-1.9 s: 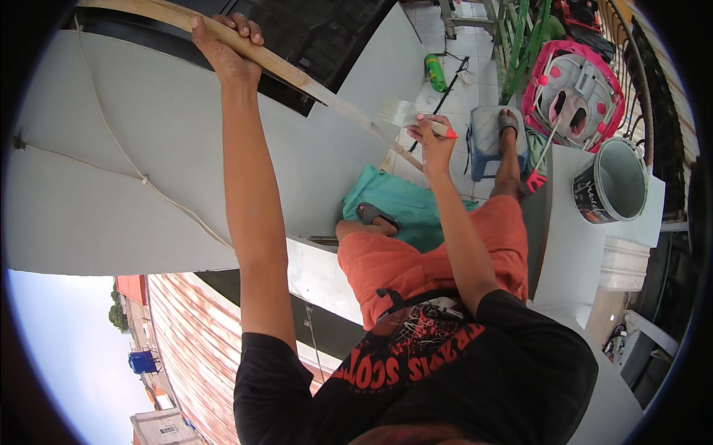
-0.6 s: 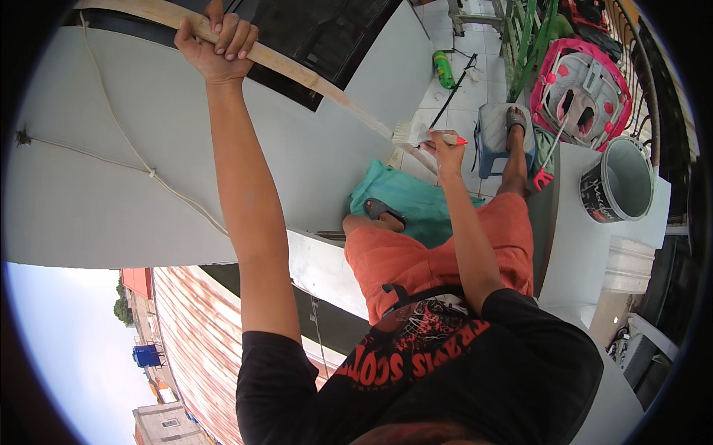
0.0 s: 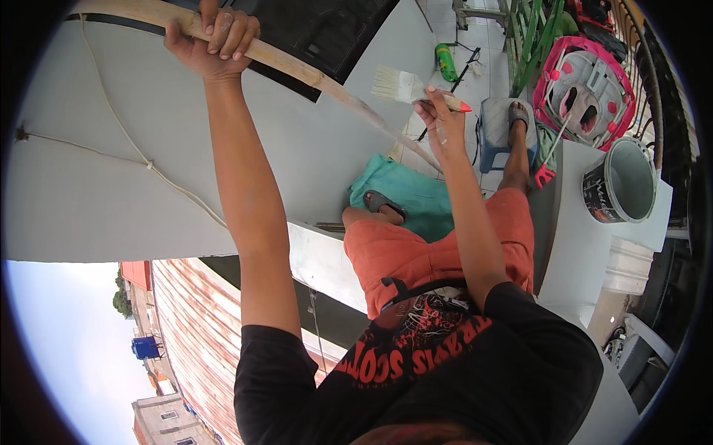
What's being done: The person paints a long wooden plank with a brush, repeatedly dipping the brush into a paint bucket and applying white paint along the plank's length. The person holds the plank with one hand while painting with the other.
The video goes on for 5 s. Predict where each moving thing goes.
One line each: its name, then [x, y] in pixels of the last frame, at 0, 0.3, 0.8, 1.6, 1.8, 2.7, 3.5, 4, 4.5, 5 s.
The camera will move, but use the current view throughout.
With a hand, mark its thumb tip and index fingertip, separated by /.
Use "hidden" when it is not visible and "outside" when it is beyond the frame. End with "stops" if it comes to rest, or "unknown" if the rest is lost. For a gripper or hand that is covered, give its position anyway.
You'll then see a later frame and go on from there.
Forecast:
long wooden plank: [325, 83] [333, 76] [329, 81] [331, 52] [314, 62] [329, 90] [308, 92] [309, 96] [304, 94] [313, 83]
paintbrush with red-tipped handle: [419, 91] [435, 127] [446, 135] [450, 108] [446, 99] [386, 109] [375, 98] [371, 104] [370, 108] [368, 125]
left hand: [158, 32]/[200, 35] [160, 18]/[204, 20] [158, 28]/[203, 28] outside outside outside [137, 4]/[131, 14] [131, 11]/[130, 21] [128, 12]/[127, 27] outside/[141, 0]
right hand: [430, 92]/[430, 95] [439, 117]/[443, 122] [448, 129]/[453, 132] [462, 107]/[461, 107] [450, 97]/[451, 95] [396, 103]/[394, 101] [382, 101]/[382, 96] [378, 104]/[376, 98] [383, 107]/[377, 101] [361, 127]/[359, 120]

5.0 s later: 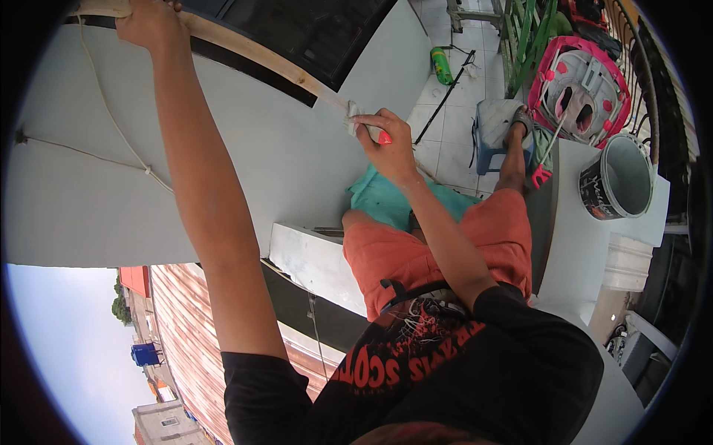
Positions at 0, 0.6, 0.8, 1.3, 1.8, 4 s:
paintbrush with red-tipped handle: [367, 127] [404, 138] [380, 110] [379, 120] [395, 133] [401, 112]
left hand: outside/[144, 1] outside outside outside/[149, 3] outside outside
right hand: [360, 128]/[357, 121] [397, 134]/[398, 130] [387, 111]/[384, 105] [379, 117]/[376, 112] [392, 131]/[392, 129] [397, 108]/[396, 106]

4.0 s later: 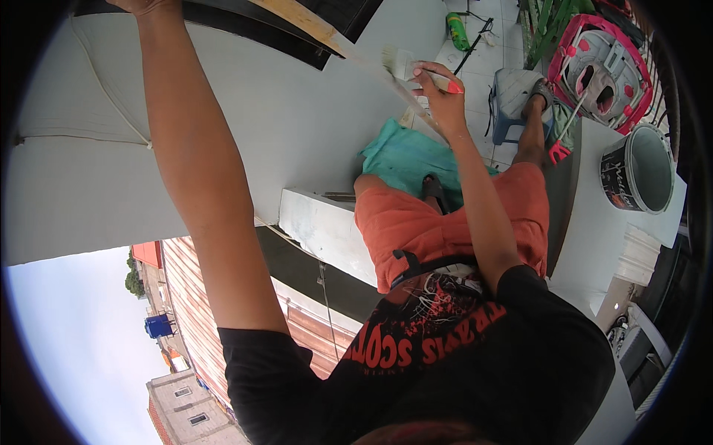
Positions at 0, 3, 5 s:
long wooden plank: [334, 40] [333, 28] [224, 90]
paintbrush with red-tipped handle: [421, 73] [413, 65] [470, 118]
right hand: [417, 69]/[417, 67] [419, 69]/[419, 64] [472, 114]/[473, 112]

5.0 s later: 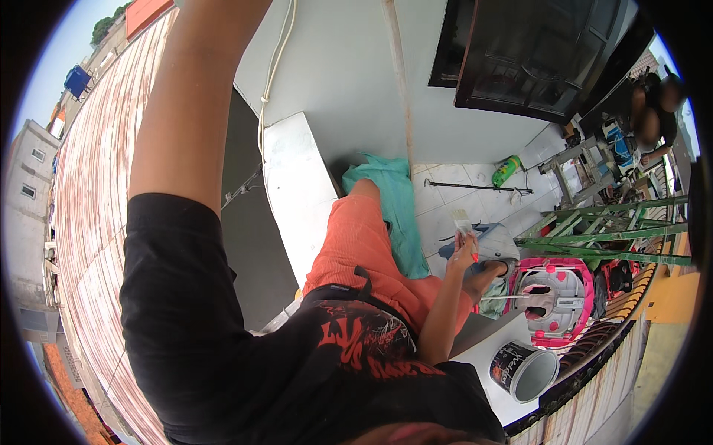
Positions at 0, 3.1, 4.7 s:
long wooden plank: [391, 17] [276, 4] [253, 22]

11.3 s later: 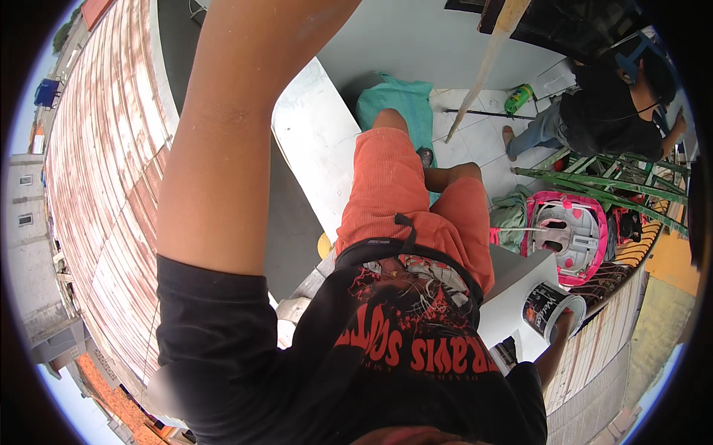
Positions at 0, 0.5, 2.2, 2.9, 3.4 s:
long wooden plank: hidden hidden hidden [545, 52] [576, 73]
paintbrush with red-tipped handle: hidden hidden [610, 238] [537, 105] [547, 109]
right hand: [551, 311]/[553, 310] [561, 304]/[561, 306] [608, 260]/[608, 248] [551, 114]/[546, 108] [563, 121]/[550, 106]

